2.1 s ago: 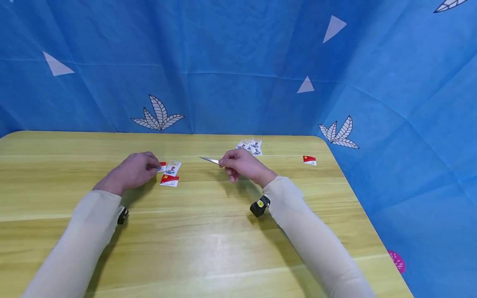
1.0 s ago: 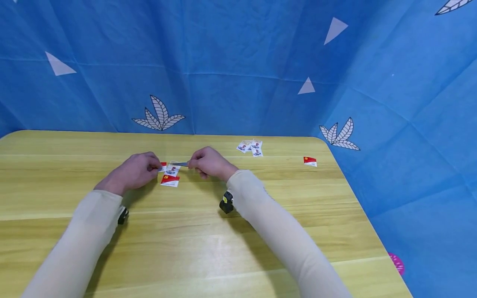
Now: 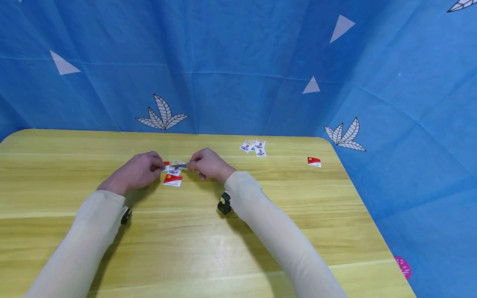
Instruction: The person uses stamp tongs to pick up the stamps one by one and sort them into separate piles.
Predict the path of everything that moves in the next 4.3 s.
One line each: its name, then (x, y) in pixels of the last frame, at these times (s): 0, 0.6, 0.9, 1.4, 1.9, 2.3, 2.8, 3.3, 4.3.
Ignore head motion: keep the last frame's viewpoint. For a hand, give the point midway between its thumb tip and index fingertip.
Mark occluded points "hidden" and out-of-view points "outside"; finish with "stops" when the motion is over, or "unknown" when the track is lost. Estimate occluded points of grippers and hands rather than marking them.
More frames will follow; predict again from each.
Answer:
metal stamp tongs: (183, 166) (181, 166) (182, 166) (182, 166) (193, 162) (215, 157) (247, 159) (274, 161) (298, 166)
red and white flag stamp: (165, 166) (165, 166) (165, 166) (165, 165) (172, 161) (193, 155) (224, 154) (251, 154) (274, 157)
left hand: (167, 170) (166, 170) (166, 170) (167, 170) (167, 169) (174, 170) (179, 173) stops
right hand: (190, 168) (190, 169) (190, 169) (190, 168) (201, 164) (224, 160) (255, 163) (280, 165) (303, 170)

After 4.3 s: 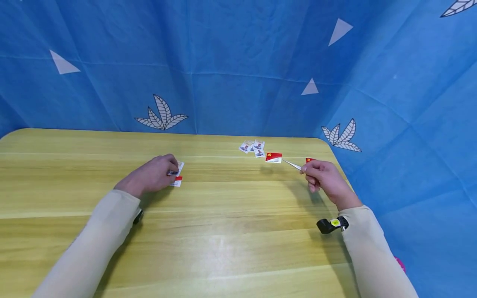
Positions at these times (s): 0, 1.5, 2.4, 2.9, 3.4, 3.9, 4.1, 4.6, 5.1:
metal stamp tongs: (297, 166) (338, 180) (336, 180) (328, 174) (313, 167) (299, 163) (290, 162) (266, 158) (247, 157)
red and white flag stamp: (274, 157) (316, 169) stops
right hand: (302, 170) (341, 183) (337, 183) (331, 178) (317, 171) (302, 168) (293, 166) (271, 162) (253, 162)

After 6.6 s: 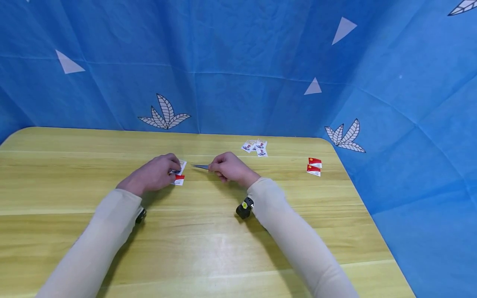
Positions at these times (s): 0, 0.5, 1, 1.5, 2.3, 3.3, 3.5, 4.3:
metal stamp tongs: (205, 167) (199, 169) (197, 170) (196, 170) (199, 167) (234, 159) (242, 159) (258, 151)
white illustrated stamp: (181, 167) (181, 167) (181, 167) (181, 167) (182, 163) (216, 154) (224, 153) (241, 145)
left hand: (181, 174) (182, 175) (181, 175) (182, 174) (181, 175) (180, 184) stops
right hand: (212, 170) (206, 172) (203, 173) (203, 173) (206, 169) (241, 163) (248, 162) (262, 154)

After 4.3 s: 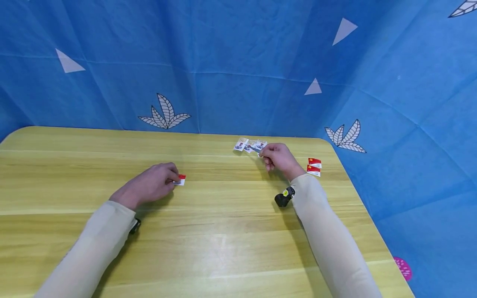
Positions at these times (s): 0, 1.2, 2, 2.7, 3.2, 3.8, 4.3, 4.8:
metal stamp tongs: (258, 151) (259, 152) (254, 158) (236, 168) (216, 177) (209, 179) (204, 182) (199, 184)
right hand: (262, 154) (263, 155) (259, 163) (242, 172) (224, 180) (217, 181) (212, 185) (207, 187)

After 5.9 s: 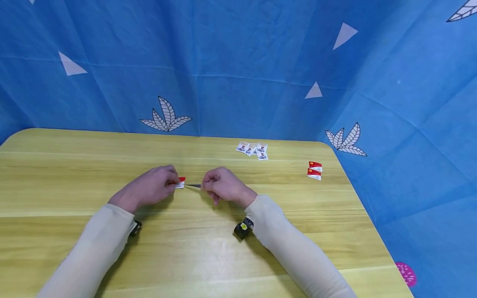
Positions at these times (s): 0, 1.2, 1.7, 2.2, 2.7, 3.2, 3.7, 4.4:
metal stamp tongs: (198, 185) (243, 178) (259, 180) (281, 183) (302, 185) (320, 176) (322, 175) (324, 178)
red and white flag stamp: (180, 182) (221, 173) (237, 173) (259, 175) (280, 174) (300, 165) (303, 164) (305, 165)
left hand: (181, 187) (156, 176) (152, 180) (151, 180) (148, 180) (150, 181) stops
right hand: (205, 188) (251, 181) (267, 183) (289, 186) (309, 188) (323, 180) stops

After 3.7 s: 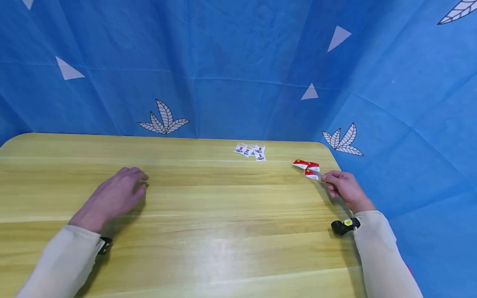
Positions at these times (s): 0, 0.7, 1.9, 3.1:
metal stamp tongs: (319, 175) (321, 178) (308, 191) (305, 208)
right hand: (322, 178) (324, 181) (308, 188) (307, 207)

